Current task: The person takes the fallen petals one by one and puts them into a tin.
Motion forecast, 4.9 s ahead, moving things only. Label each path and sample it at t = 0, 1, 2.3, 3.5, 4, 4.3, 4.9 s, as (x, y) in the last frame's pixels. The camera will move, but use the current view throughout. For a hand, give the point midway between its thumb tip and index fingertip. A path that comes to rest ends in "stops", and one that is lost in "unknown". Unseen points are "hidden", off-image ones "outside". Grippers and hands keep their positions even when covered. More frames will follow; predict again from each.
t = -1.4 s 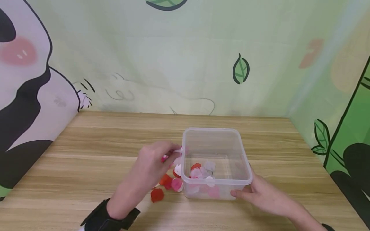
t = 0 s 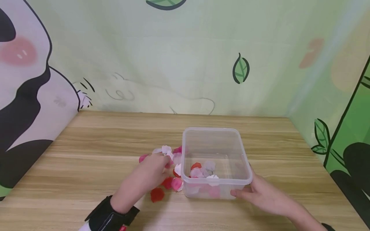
orange-red petal: (166, 182) (169, 175) (191, 162) hidden hidden hidden hidden
pink and cream petal: hidden hidden hidden (155, 182) (157, 179) (162, 171) (169, 152)
red petal: (157, 194) (157, 194) (157, 194) (157, 194) (157, 192) (159, 186) (159, 187)
left hand: (169, 169) (168, 169) (188, 154) (155, 172) (157, 167) (160, 163) (168, 148)

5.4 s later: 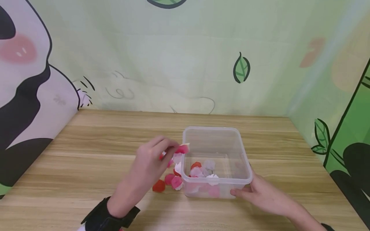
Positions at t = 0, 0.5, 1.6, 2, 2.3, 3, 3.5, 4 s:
pink and cream petal: (183, 148) (195, 164) (204, 187) stops
red petal: (158, 186) (158, 186) (160, 186) (159, 185) (159, 185) (162, 178) (171, 156) (185, 152)
left hand: (177, 147) (182, 148) (160, 177) (160, 177) (161, 174) (161, 168) (169, 150) (179, 149)

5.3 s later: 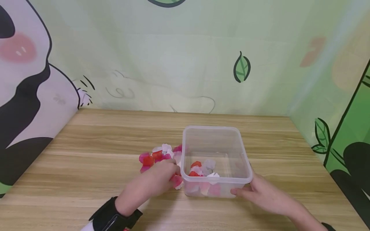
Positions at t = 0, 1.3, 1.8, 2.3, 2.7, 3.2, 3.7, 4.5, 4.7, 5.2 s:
bright pink petal: (176, 181) (171, 179) (171, 167) (179, 149) (187, 156) (193, 163) stops
cream petal: hidden (172, 184) (172, 184) (172, 184) (172, 184) (172, 184) (172, 184) (172, 181) (173, 175) (176, 164)
left hand: (178, 176) (173, 174) (172, 162) (176, 147) (186, 153) (180, 150) (175, 175) (174, 175) (172, 171) (172, 158)

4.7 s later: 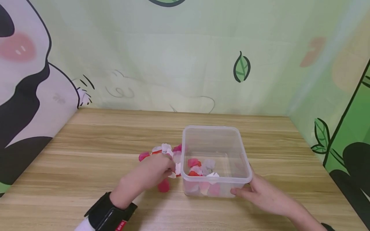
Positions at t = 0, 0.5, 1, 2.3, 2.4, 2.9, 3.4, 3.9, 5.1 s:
cream petal: (172, 175) (176, 164) (180, 152) (199, 164) stops
deep pink petal: (164, 186) (164, 186) (164, 186) (164, 186) (164, 186) (164, 187) (167, 170) (175, 148) hidden
left hand: (172, 170) (172, 158) (178, 148) (166, 175) (167, 177) (166, 176) (164, 162) (172, 146) (178, 154)

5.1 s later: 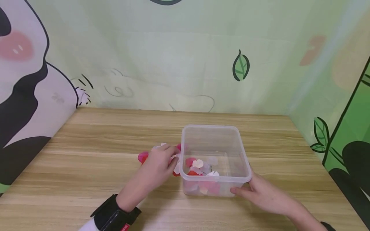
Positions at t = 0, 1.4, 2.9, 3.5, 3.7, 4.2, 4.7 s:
stacked white and red petals: (176, 170) (172, 165) (194, 167) stops
left hand: (177, 154) (172, 163) (186, 152) (165, 143) (160, 148) (150, 154) (148, 157)

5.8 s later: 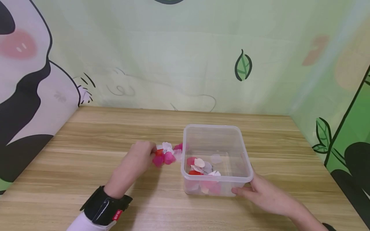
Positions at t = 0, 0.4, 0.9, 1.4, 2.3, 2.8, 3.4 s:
scarlet petal: hidden hidden (172, 141) (189, 153) (216, 173) stops
left hand: (156, 152) (161, 149) (170, 143) (187, 152) (172, 148) (161, 156) (160, 157)

